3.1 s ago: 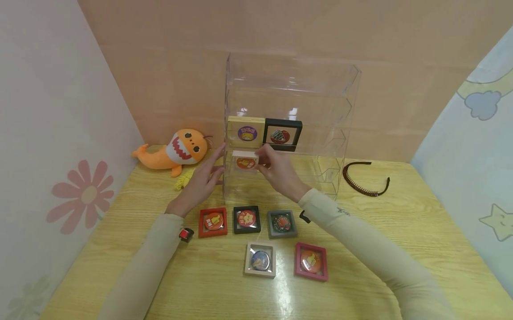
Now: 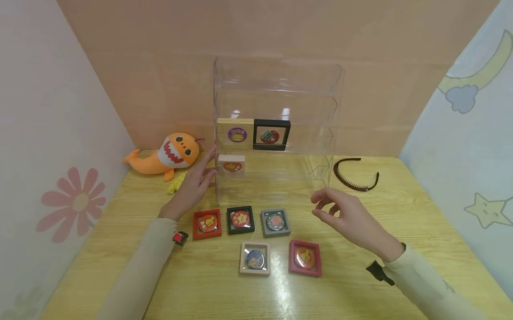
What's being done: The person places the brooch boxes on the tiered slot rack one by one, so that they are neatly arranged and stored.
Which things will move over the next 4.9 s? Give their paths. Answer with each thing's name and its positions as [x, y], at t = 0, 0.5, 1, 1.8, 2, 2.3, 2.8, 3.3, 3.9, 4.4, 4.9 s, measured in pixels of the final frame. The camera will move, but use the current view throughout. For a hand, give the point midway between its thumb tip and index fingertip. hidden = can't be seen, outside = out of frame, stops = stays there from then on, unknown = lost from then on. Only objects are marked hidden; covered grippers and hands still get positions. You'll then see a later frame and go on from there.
magenta brooch box: [305, 258] [305, 258] [305, 258] [305, 258] [305, 258] [305, 258] [305, 257] [305, 259] [307, 260] [307, 258] [299, 237]
right hand: [317, 209] [330, 229] [340, 243] [326, 259] [323, 261] [321, 262] [319, 264] [320, 266] [323, 266] [324, 255] [317, 235]

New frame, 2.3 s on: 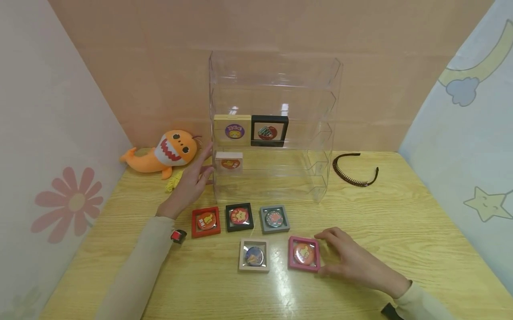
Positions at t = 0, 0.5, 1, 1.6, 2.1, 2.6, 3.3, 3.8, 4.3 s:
magenta brooch box: [304, 253] [304, 254] [305, 256] [306, 257] [306, 255] [298, 234] [283, 192] [267, 164] [261, 157]
right hand: [320, 258] [318, 260] [319, 262] [322, 262] [323, 252] [316, 232] [302, 191] [285, 163] [276, 154]

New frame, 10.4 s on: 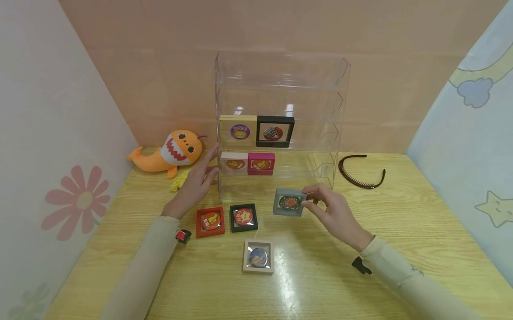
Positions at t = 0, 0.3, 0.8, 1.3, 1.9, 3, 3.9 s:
gray-blue brooch box: [289, 203] [293, 189] [293, 168] [291, 157] [287, 163] stops
right hand: [308, 201] [313, 188] [315, 167] [311, 156] [305, 160] [320, 155] [304, 202]

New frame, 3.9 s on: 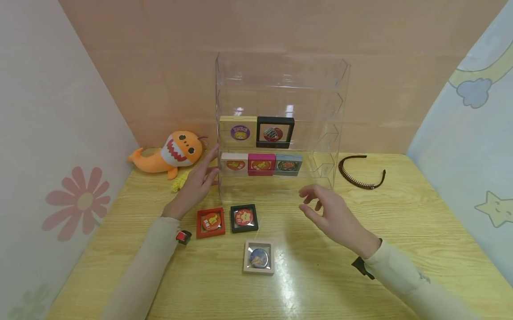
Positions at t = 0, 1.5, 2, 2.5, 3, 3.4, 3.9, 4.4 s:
beige brooch box with blue badge: [258, 258] [258, 258] [259, 257] [260, 256] [263, 256] [263, 258] [266, 255] [281, 231]
right hand: [304, 203] [278, 258] [274, 261] [275, 260] [277, 259] [277, 259] [283, 251] [299, 233]

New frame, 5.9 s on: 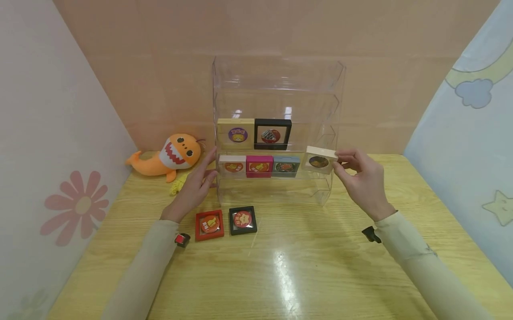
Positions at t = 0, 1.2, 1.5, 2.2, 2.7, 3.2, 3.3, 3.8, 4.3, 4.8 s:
right hand: [341, 161] [337, 149] [333, 153] [333, 158] [332, 160] [330, 162] [332, 160] [329, 162] [285, 199] [268, 218]

